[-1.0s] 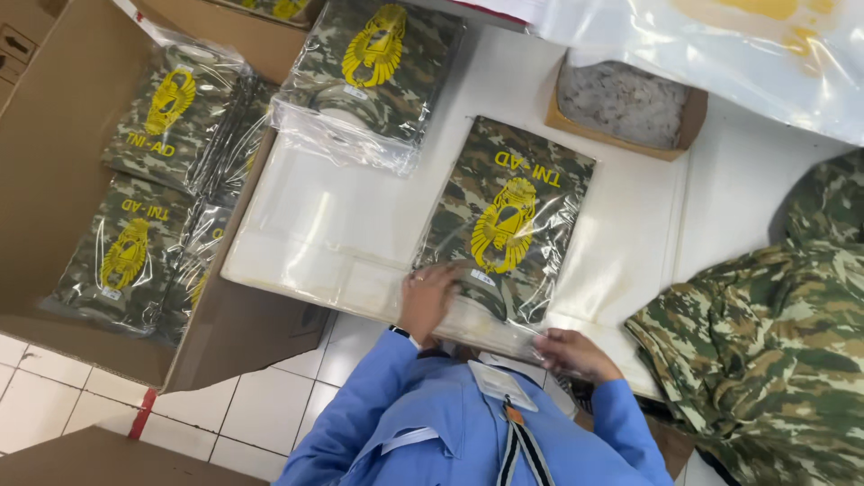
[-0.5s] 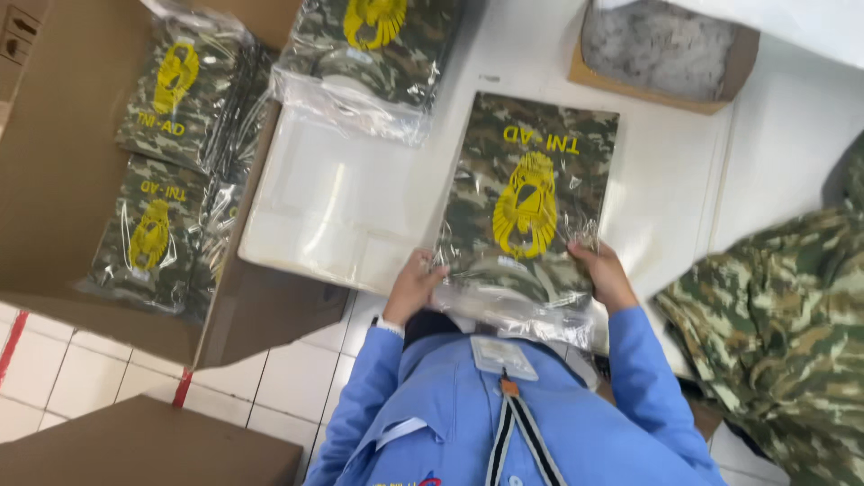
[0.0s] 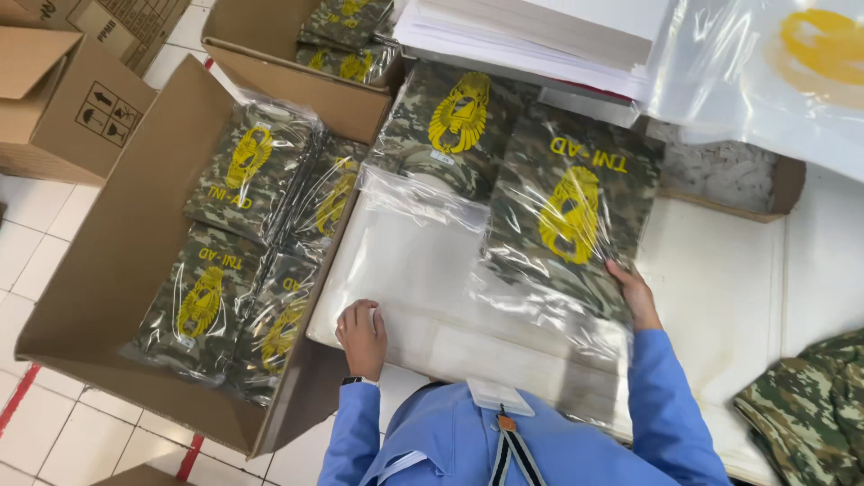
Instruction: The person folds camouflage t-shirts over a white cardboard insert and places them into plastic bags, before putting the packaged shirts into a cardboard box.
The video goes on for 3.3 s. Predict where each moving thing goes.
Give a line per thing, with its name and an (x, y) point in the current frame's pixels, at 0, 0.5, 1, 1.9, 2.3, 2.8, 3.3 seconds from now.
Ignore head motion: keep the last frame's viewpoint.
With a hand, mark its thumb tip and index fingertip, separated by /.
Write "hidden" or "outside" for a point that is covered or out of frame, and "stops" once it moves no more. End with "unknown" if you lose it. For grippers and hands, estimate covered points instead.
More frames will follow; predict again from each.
bagged camouflage t-shirt with yellow emblem: (568, 219) (454, 130) (458, 138) stops
loose camouflage t-shirt: (814, 412) (814, 412) (814, 412) outside outside outside outside
left hand: (380, 321)/(379, 316) (371, 314)/(374, 309) (375, 314)/(383, 307) (802, 437)/(807, 458) outside/(862, 418) outside (731, 375)/(750, 373)
right hand: (605, 270)/(612, 261) (484, 156)/(516, 149) (551, 285)/(555, 265) outside outside outside outside

